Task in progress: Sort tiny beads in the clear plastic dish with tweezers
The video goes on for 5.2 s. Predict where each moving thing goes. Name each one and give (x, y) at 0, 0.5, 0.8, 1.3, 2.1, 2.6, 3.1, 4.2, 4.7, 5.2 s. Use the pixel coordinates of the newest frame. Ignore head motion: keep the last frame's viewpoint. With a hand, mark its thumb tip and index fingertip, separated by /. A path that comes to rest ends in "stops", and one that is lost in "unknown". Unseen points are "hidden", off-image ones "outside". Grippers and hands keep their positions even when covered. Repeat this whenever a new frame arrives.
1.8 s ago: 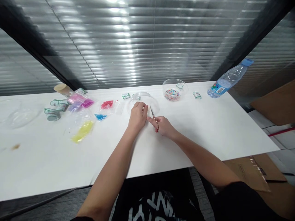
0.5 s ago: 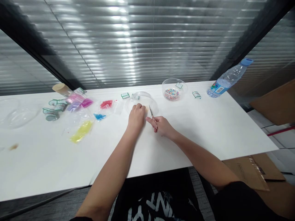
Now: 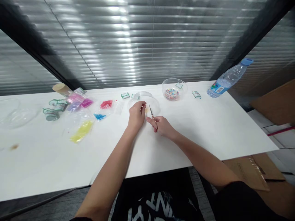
left hand: (143, 107)/(146, 105) (146, 107)/(146, 100) (146, 108)/(146, 99) (146, 108)/(146, 99) (143, 109)/(147, 106) (146, 111)/(147, 112) (143, 106)/(147, 104) (146, 107)/(145, 99) stops

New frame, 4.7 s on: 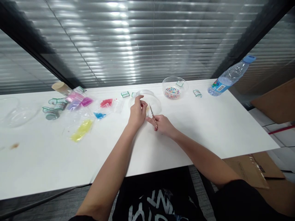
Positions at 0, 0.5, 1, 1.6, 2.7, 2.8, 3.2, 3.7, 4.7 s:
left hand: (145, 105)/(144, 97) (142, 105)/(144, 99) (142, 112)/(148, 110) (140, 147)/(142, 146) (140, 114)/(141, 117) (139, 114)/(141, 117) (141, 117)/(142, 118) (141, 116)/(141, 115) (146, 102)/(144, 106)

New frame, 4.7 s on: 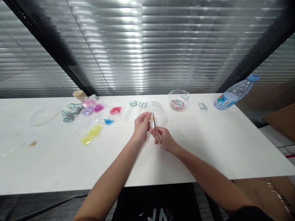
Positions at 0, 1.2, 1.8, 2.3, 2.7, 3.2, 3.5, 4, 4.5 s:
small metal scissors: (156, 128) (159, 124) (162, 122) (167, 118) (161, 120) (158, 121) stops
clear plastic dish with tiny orange beads: (153, 115) (151, 114) (153, 106) stops
left hand: (153, 112)/(151, 115) (151, 116)/(150, 118) (135, 135)/(137, 133) (139, 129)/(141, 130) (147, 109)/(149, 106) (151, 110)/(154, 111) stops
right hand: (150, 129)/(155, 138) (153, 125)/(159, 134) (155, 125)/(162, 133) (159, 119)/(163, 126) (154, 123)/(159, 129) (151, 125)/(157, 130) stops

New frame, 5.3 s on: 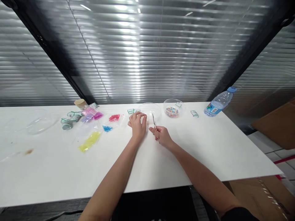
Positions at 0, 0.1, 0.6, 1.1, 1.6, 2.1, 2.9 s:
clear plastic dish with tiny orange beads: (149, 115) (149, 115) (150, 115) (149, 115) (145, 117) (148, 117) (144, 118)
left hand: (145, 117)/(146, 117) (145, 116)/(145, 117) (142, 118)/(140, 113) (138, 117)/(137, 109) (133, 115)/(133, 108) (140, 120)/(142, 117) (139, 123)/(140, 113)

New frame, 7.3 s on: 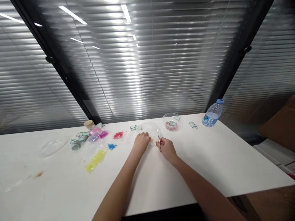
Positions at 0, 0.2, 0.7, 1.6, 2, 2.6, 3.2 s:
small metal scissors: (159, 139) (159, 139) (159, 139) (161, 139) (155, 143) (154, 145) (154, 146)
left hand: (145, 141)/(148, 144) (146, 140)/(148, 144) (148, 139)/(150, 140) (144, 137)/(145, 137) (144, 137)/(145, 138) stops
right hand: (159, 144)/(160, 147) (159, 144)/(160, 147) (159, 143)/(160, 147) (156, 143)/(163, 146) (153, 150)/(161, 148) stops

